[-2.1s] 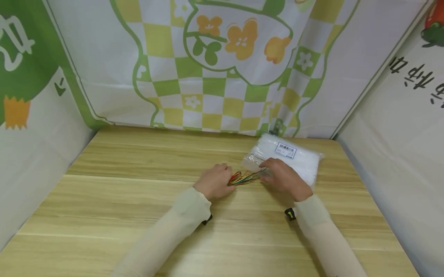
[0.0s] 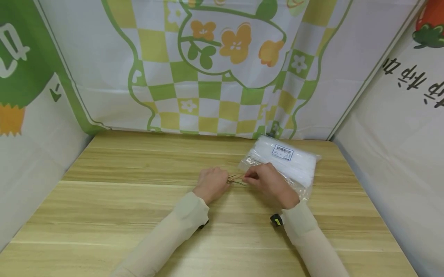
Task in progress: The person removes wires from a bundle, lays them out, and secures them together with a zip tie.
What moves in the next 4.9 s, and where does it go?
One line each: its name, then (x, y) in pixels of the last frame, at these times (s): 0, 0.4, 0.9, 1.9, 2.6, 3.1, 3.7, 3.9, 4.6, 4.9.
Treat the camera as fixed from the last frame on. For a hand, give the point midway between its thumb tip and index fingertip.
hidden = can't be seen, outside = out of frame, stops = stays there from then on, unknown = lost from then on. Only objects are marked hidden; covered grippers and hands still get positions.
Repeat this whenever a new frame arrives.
bundle of colored wires: (232, 179) (228, 183) (225, 190) (214, 186) (200, 184) (184, 185) (175, 189) (173, 190) (163, 184) (161, 187)
brown wire: hidden hidden hidden (233, 183) (233, 180) (229, 181) (227, 183) (226, 184) (216, 183) (216, 185)
left hand: (221, 183) (217, 187) (216, 194) (208, 191) (195, 191) (183, 192) (176, 193) (175, 194) (158, 189) (157, 191)
right hand: (237, 180) (231, 186) (229, 187) (241, 180) (257, 178) (264, 177) (264, 178) (263, 179) (260, 183) (260, 185)

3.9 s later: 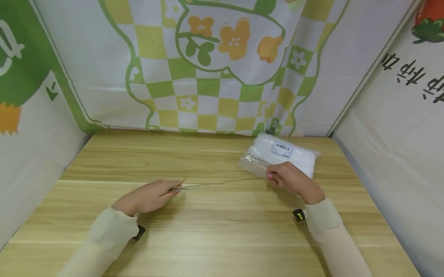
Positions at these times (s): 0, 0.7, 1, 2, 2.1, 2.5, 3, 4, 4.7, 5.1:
bundle of colored wires: (173, 189) (162, 182) (160, 185) (163, 183) (161, 184) (154, 186) (159, 187) (190, 181) (195, 181) (200, 182)
brown wire: (225, 182) (216, 181) (216, 183) (216, 182) (216, 181) (214, 181) (214, 183) (220, 184) stops
left hand: (174, 192) (157, 187) (157, 189) (161, 188) (160, 189) (154, 191) (156, 191) (186, 186) (190, 187) (193, 188)
right hand: (263, 177) (260, 180) (260, 182) (255, 182) (255, 183) (255, 185) (257, 183) (245, 188) (235, 190) (229, 191)

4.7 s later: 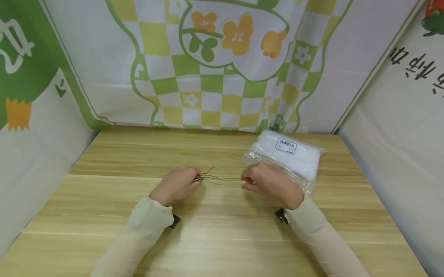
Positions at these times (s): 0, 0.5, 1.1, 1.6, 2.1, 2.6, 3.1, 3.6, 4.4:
bundle of colored wires: (199, 177) (203, 178) (211, 178) (211, 178) (213, 183) (206, 175) (201, 173) (199, 172) (195, 176)
green wire: hidden (219, 183) (221, 182) (223, 182) (229, 180) (231, 177) stops
left hand: (193, 182) (197, 184) (205, 184) (206, 184) (215, 189) (204, 182) (198, 178) (196, 177) (194, 181)
right hand: (238, 186) (232, 187) (224, 187) (224, 184) (236, 181) (245, 175) (251, 172) (255, 172) (267, 174)

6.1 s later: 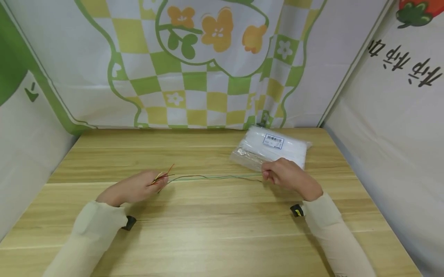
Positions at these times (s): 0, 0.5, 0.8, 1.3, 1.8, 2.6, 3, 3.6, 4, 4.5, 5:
bundle of colored wires: (159, 178) (153, 180) (152, 183) (147, 182) (153, 180) (159, 181) (160, 182) (169, 181) (177, 180) (188, 179) (199, 181)
green wire: (216, 176) (215, 177) (215, 179) (214, 177) (213, 175) (213, 170) stops
black wire: hidden hidden hidden hidden hidden hidden hidden (180, 183) (189, 183) (199, 182) (209, 184)
left hand: (158, 185) (155, 186) (153, 187) (149, 186) (151, 185) (157, 185) (157, 186) (166, 185) (173, 184) (183, 183) (194, 186)
right hand: (264, 174) (267, 175) (269, 176) (266, 174) (257, 175) (253, 178) (252, 180) (254, 178) (246, 180) (242, 181) (231, 185)

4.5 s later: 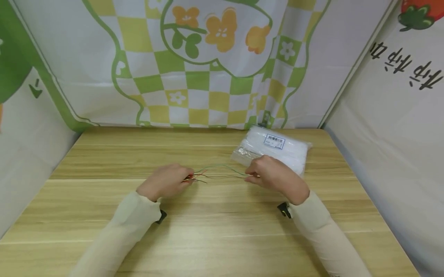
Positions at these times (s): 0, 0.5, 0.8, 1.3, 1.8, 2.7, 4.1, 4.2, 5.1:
bundle of colored wires: (189, 178) (200, 179) (205, 178) (211, 180) (210, 179) (190, 178) (167, 172) (172, 172) (169, 173)
black wire: (201, 181) (211, 183) (216, 181) (217, 181) (218, 178) (223, 173) (219, 172) stops
left hand: (185, 182) (195, 184) (199, 182) (204, 184) (204, 185) (188, 184) (170, 177) (176, 175) (168, 179)
right hand: (243, 180) (232, 184) (224, 186) (222, 182) (221, 179) (250, 169) (254, 170) (252, 170) (261, 166)

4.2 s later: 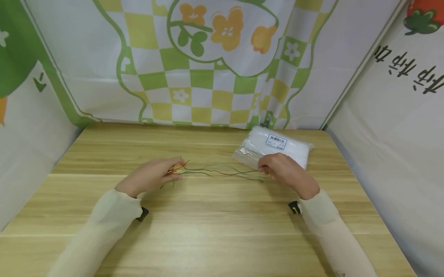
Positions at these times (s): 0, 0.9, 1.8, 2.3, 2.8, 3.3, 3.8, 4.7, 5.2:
bundle of colored wires: (174, 169) (171, 171) (158, 173) (165, 174) (163, 173) (156, 170) (168, 173) (194, 177) (205, 179)
left hand: (178, 172) (170, 176) (160, 178) (164, 179) (164, 178) (156, 175) (167, 178) (187, 180) (198, 183)
right hand: (254, 170) (263, 166) (263, 174) (256, 171) (254, 174) (260, 173) (251, 175) (231, 178) (219, 180)

